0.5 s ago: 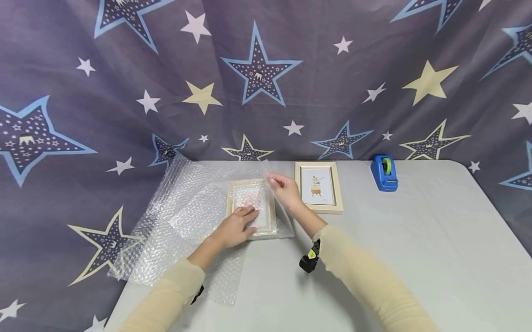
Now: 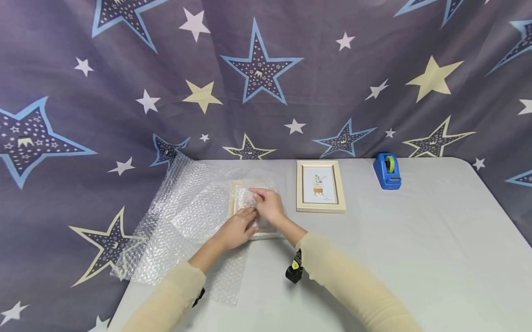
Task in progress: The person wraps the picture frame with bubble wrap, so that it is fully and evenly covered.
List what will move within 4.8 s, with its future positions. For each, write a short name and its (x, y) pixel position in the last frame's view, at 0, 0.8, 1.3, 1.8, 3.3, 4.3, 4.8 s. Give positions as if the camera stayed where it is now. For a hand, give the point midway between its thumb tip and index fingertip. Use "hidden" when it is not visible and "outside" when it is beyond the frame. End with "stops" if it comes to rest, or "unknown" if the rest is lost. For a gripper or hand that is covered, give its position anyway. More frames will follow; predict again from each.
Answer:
right hand: (247, 192) (239, 190) (239, 192) (250, 210) (255, 203) (265, 213) (262, 217)

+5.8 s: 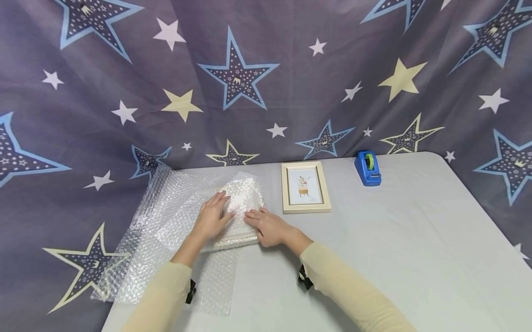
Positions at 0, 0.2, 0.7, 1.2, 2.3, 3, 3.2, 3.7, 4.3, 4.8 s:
clear bubble wrap sheet: (219, 215) (219, 215) (218, 215) (219, 215) (219, 214) (218, 215) (217, 215) (217, 215) (226, 212) (237, 211)
left hand: (228, 203) (235, 196) (247, 190) (245, 189) (222, 194) (171, 217) (164, 225) (163, 226) (185, 208) (220, 201)

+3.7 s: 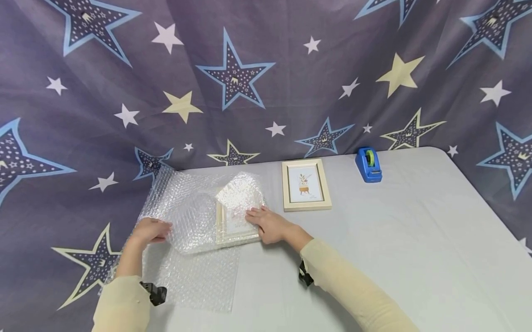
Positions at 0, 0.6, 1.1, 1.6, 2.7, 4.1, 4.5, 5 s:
clear bubble wrap sheet: (219, 214) (226, 210) (237, 210) stops
left hand: (166, 225) (186, 207) (220, 200) (242, 208) (241, 215) (200, 186) (211, 188) (214, 184)

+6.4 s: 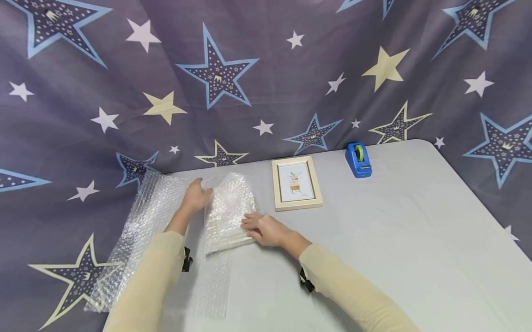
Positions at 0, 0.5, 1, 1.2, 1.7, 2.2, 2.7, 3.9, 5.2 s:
left hand: (201, 182) (225, 215) (229, 223) unknown
right hand: (239, 229) (238, 229) (238, 229) (238, 229) (250, 224) (291, 209) (334, 183) (360, 167) (357, 158)

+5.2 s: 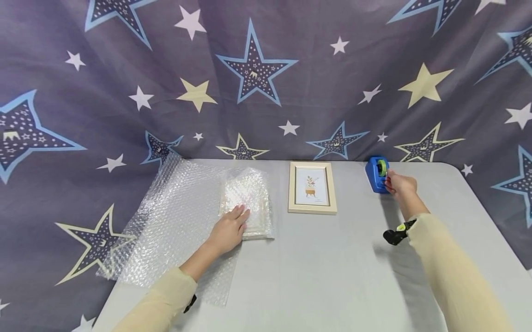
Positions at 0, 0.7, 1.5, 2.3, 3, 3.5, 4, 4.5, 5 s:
strip of clear tape: (387, 173) (386, 178) (390, 186) (386, 189) (384, 190) (388, 186) (388, 188) (387, 189) (385, 193)
right hand: (380, 172) (381, 177) (390, 182) (380, 197) (377, 197) (381, 189) unknown

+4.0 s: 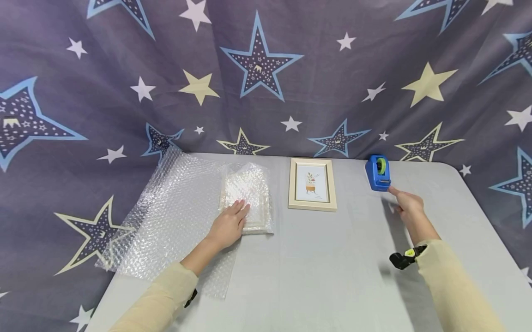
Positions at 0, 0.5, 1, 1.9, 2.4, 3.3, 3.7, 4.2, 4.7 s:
strip of clear tape: (388, 186) (388, 188) (385, 191) (379, 192) (383, 192) (382, 192) (378, 194) (361, 196) (335, 190)

